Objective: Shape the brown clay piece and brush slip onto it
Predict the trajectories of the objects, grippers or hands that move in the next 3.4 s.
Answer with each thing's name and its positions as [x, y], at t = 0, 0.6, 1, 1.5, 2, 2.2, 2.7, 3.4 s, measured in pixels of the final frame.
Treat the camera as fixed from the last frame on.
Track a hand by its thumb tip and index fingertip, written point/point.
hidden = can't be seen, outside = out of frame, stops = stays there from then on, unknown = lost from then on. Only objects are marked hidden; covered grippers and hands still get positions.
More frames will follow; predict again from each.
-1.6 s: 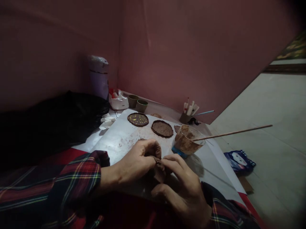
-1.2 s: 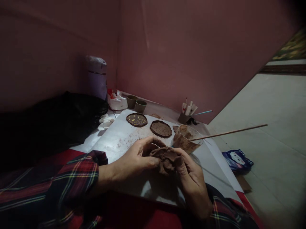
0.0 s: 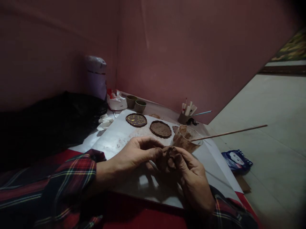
brown clay lump: [166, 158] [162, 163] [162, 158] [164, 156] [161, 155] [159, 156] [164, 154] [158, 157]
left hand: [167, 150]/[167, 149] [167, 163]/[165, 159] [163, 146]/[165, 141] [169, 163]/[169, 145] [162, 158]/[166, 150] [162, 156]/[164, 151] [168, 155]/[168, 144] [161, 162]/[166, 154]
right hand: [174, 153]/[166, 150] [166, 163]/[157, 149] [168, 156]/[163, 147] [168, 152]/[164, 146] [168, 157]/[161, 145] [164, 161]/[159, 148] [170, 152]/[165, 149] [159, 165]/[160, 159]

